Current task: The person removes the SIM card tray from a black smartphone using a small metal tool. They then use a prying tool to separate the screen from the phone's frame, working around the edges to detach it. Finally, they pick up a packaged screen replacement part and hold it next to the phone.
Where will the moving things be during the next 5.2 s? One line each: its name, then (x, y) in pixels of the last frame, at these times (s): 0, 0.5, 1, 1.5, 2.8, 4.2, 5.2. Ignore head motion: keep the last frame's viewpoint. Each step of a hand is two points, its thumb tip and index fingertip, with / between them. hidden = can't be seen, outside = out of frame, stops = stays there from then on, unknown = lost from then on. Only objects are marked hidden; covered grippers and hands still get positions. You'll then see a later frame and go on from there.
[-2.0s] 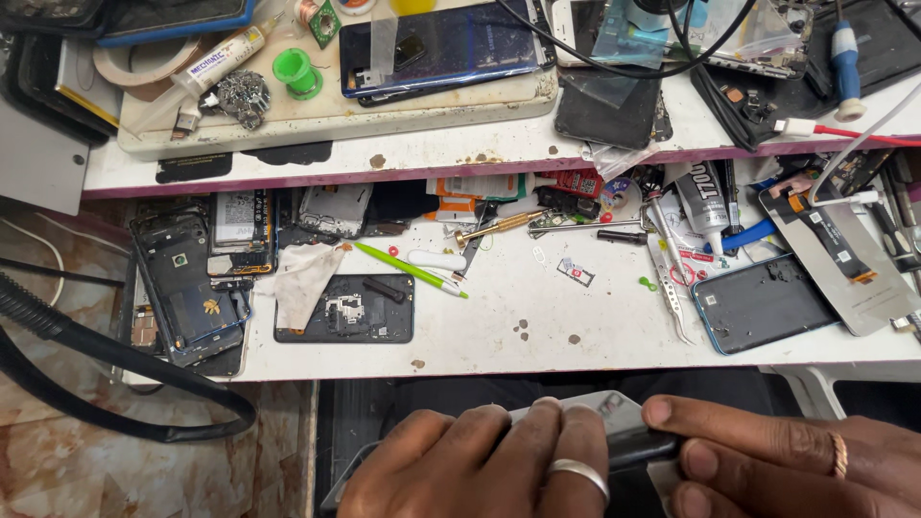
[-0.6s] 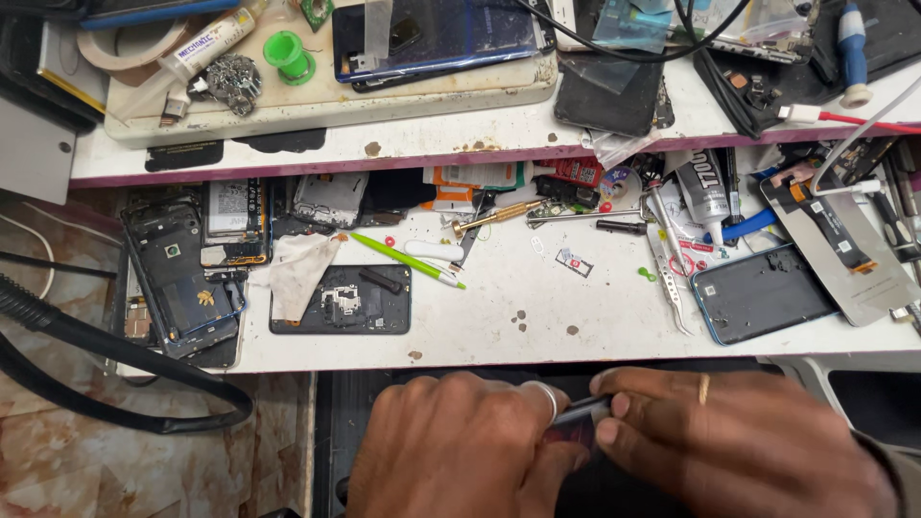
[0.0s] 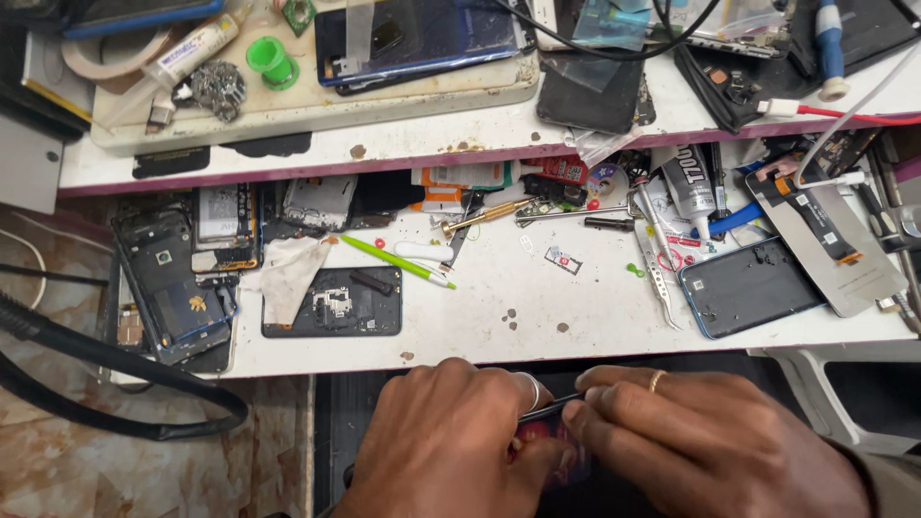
black smartphone with a sticker on its back: (532, 439) (546, 443) (591, 413) (608, 410) (590, 430) (650, 437) (644, 453)
thin metal prying blade: hidden (598, 401) (689, 317) (686, 359) (710, 310) (688, 374) (695, 425)
left hand: (557, 467)/(526, 420) (565, 470)/(547, 431) (598, 410)/(597, 355) (624, 410)/(609, 371) (589, 401)/(576, 359) (611, 405)/(589, 370) (651, 443)/(610, 399)
right hand: (636, 461)/(588, 409) (625, 414)/(619, 400) (699, 329)/(685, 298) (723, 359)/(708, 344) (741, 319)/(744, 287) (698, 399)/(714, 349) (701, 457)/(713, 414)

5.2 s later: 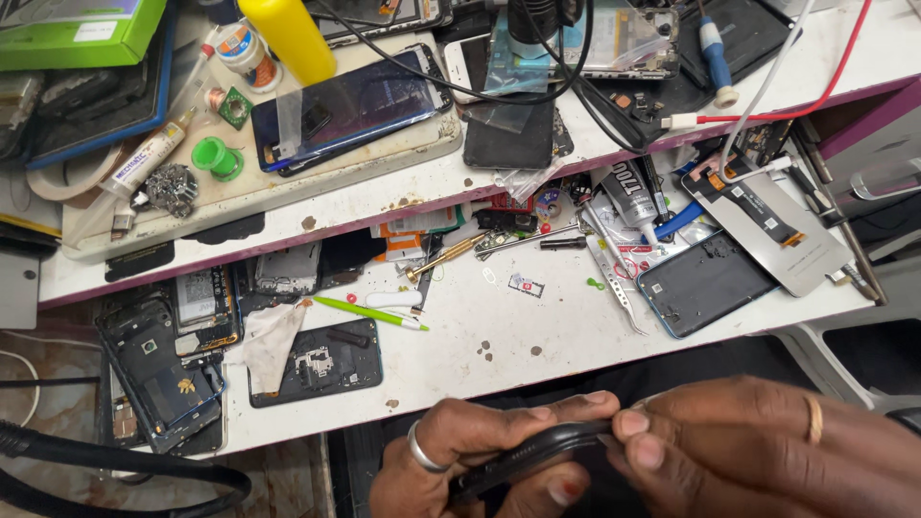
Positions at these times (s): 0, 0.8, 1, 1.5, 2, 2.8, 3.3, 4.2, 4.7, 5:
black smartphone with a sticker on its back: (568, 475) (554, 437) (543, 424) (541, 425) (540, 435) (563, 407) (603, 460) (646, 445) (659, 432) (652, 426)
thin metal prying blade: (612, 440) (592, 418) (588, 369) (582, 378) (561, 383) (629, 368) hidden hidden hidden hidden
left hand: (573, 464)/(535, 428) (538, 411)/(509, 389) (491, 391)/(469, 364) (489, 393)/(474, 359) (509, 405)/(500, 353) (609, 466)/(596, 455) outside/(624, 517) (593, 495)/(604, 465) (669, 473)/(639, 427) (698, 469)/(703, 440)
right hand: (626, 469)/(619, 428) (633, 458)/(609, 421) (625, 421)/(604, 392) (606, 390)/(600, 362) (582, 387)/(558, 368) (626, 384)/(627, 370) (648, 416)/(622, 385) (690, 447)/(656, 360) (731, 449)/(677, 335) (716, 449)/(675, 361)

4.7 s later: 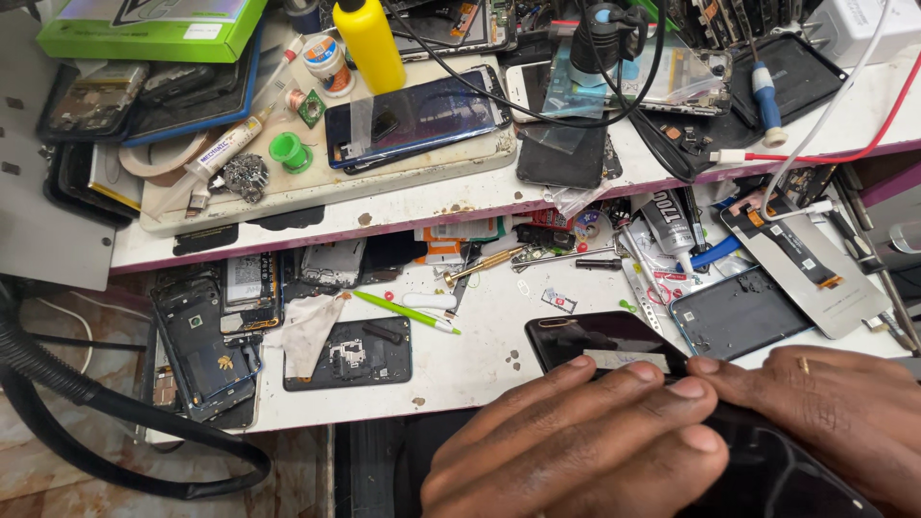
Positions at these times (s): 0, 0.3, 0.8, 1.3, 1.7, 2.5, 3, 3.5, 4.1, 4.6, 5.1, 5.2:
black smartphone with a sticker on its back: (691, 432) (688, 419) (664, 432) (653, 440) (738, 444) (750, 468) (737, 473) (712, 421) (712, 398) (734, 429) (723, 435) (723, 435)
left hand: (707, 451)/(683, 401) (738, 441)/(748, 404) (729, 491)/(741, 430) (767, 515)/(751, 480) (706, 486)/(704, 448) (706, 486)/(707, 471) outside/(695, 469) (663, 475)/(656, 386) (638, 429)/(561, 344) (685, 449)/(628, 407) (690, 451)/(641, 408) (690, 453)/(641, 410)
right hand: (758, 469)/(711, 351) (744, 461)/(710, 370) (716, 454)/(741, 379) (746, 487)/(676, 409) (806, 406)/(745, 346) (714, 479)/(674, 405) (700, 487)/(668, 398) (745, 471)/(721, 353) (693, 418)/(665, 345) (737, 450)/(764, 342) (731, 464)/(726, 389) (730, 467)/(724, 392)

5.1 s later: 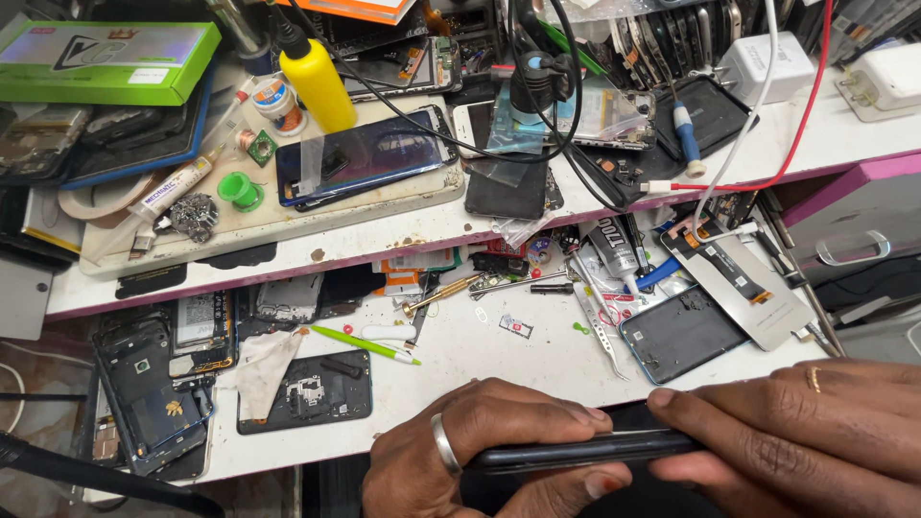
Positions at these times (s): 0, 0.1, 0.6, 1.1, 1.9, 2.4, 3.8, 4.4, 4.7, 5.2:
black smartphone with a sticker on its back: (655, 446) (654, 446) (669, 446) (650, 459) (619, 474) (622, 471) (621, 470) (596, 474) (592, 482) (597, 421)
left hand: (622, 463)/(577, 426) (622, 465)/(578, 428) (634, 470)/(596, 425) (534, 424)/(570, 385) (578, 416)/(546, 385) (582, 448)/(552, 383) (386, 332)/(450, 363) (557, 416)/(546, 389) (545, 393)/(534, 399) (413, 354)/(457, 310)
right hand: (670, 475)/(658, 404) (668, 478)/(656, 406) (699, 476)/(690, 405) (705, 468)/(691, 421) (667, 475)/(666, 457) (680, 471)/(672, 452) (667, 422)/(687, 434) (655, 456)/(663, 442) (630, 470)/(648, 455) (617, 444)/(634, 406)

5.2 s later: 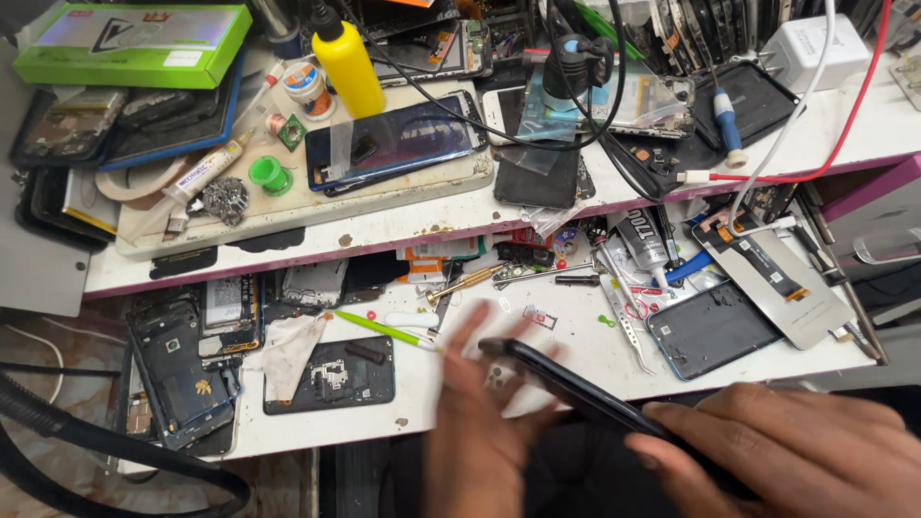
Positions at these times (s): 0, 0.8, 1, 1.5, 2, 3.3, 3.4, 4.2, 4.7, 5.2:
black smartphone with a sticker on its back: (626, 417) (585, 463) (592, 464) (597, 468) (600, 468) (601, 488) (606, 492) (580, 475) (588, 498) (581, 500)
thin metal prying blade: hidden (710, 333) (727, 349) (692, 414) (700, 421) (713, 471) (716, 475) (675, 457) (691, 479) (688, 497)
left hand: (439, 342)/(482, 299) (593, 386)/(627, 362) (553, 368)/(637, 379) (662, 441)/(678, 426) (674, 468)/(673, 463) (672, 511)/(664, 466) (671, 512)/(665, 467) (667, 481)/(634, 449) (687, 506)/(642, 470) (662, 474)/(636, 445)
right hand: (646, 442)/(666, 403) (729, 350)/(693, 264) (740, 359)/(731, 297) (737, 416)/(715, 383) (730, 439)/(714, 390) (726, 466)/(712, 437) (719, 475)/(717, 436) (733, 505)/(706, 447) (718, 490)/(697, 452) (719, 494)/(700, 458)

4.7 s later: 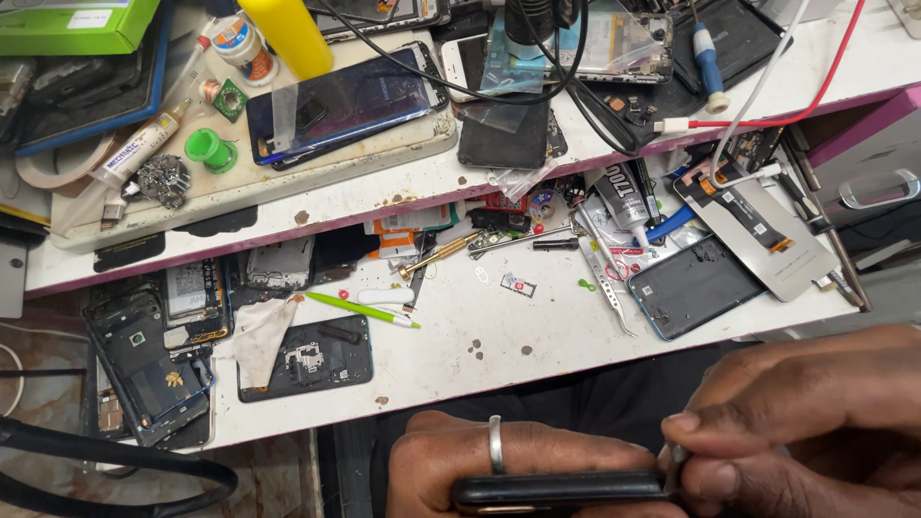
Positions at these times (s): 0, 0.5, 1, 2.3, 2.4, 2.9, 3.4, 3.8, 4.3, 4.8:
black smartphone with a sticker on its back: (561, 496) (555, 494) (567, 497) (576, 495) (580, 493) (651, 503) (555, 465) (561, 480) (569, 497) (543, 455)
thin metal prying blade: (673, 463) (674, 465) (676, 471) hidden hidden hidden hidden hidden hidden (637, 423)
left hand: (668, 501)/(619, 461) (641, 463)/(614, 428) (624, 512)/(628, 460) (597, 498)/(615, 459) (614, 498)/(615, 456) outside/(619, 465) (613, 508)/(626, 465) (616, 504)/(631, 470) (641, 503)/(629, 458) (626, 452)/(609, 445)
right hand: (702, 474)/(680, 434) (705, 460)/(685, 424) (707, 424)/(691, 401) (686, 480)/(681, 451) (702, 504)/(685, 468) (700, 511)/(697, 479) outside outside/(681, 487) outside/(653, 477) (655, 430)/(631, 393)

